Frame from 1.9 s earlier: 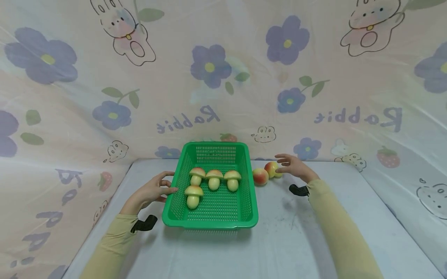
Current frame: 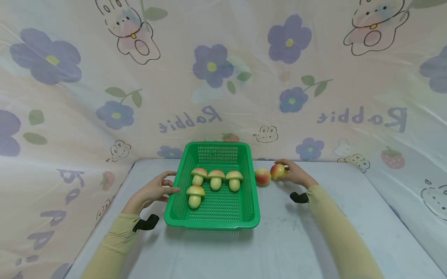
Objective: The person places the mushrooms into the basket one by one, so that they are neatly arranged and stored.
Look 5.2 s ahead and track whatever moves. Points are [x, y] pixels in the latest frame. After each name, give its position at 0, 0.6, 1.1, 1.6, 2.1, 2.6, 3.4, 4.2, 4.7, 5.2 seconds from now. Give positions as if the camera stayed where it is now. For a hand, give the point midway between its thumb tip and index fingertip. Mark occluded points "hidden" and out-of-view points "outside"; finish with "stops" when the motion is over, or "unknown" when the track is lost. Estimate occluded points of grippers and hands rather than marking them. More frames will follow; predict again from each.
red and yellow toy mushroom: [278, 171] [287, 171] [287, 169] [284, 166] [274, 166] [259, 168] [234, 177] [222, 188] [218, 193] [219, 196]
right hand: [279, 172] [288, 171] [288, 168] [285, 165] [275, 164] [259, 166] [233, 175] [220, 187] [217, 189] [217, 193]

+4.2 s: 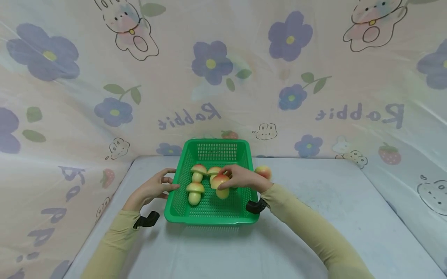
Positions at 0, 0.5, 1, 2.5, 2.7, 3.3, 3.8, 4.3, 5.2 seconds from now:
red and yellow toy mushroom: [221, 185] [218, 190] [219, 194] stops

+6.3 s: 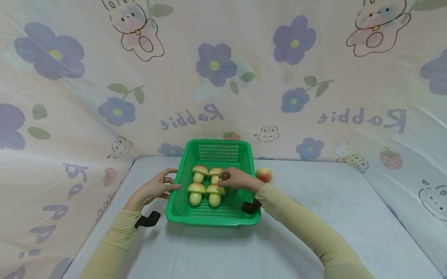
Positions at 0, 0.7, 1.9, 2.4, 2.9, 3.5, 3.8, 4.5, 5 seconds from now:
right hand: [219, 182] [237, 158] [272, 163] [269, 173] [267, 174] [264, 175] [267, 176] [271, 177] [272, 178]

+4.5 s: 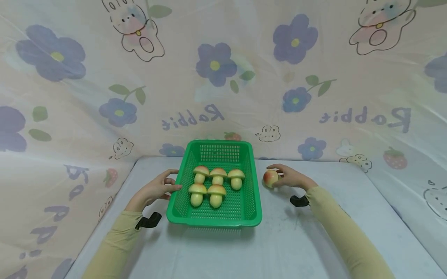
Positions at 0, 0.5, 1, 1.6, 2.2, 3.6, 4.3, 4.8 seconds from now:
red and yellow toy mushroom: [271, 179] [271, 179] [278, 182] [283, 182] [284, 180] [250, 177] [239, 184] [236, 187]
right hand: [273, 178] [274, 179] [279, 180] [284, 180] [285, 178] [250, 175] [238, 182] [235, 186]

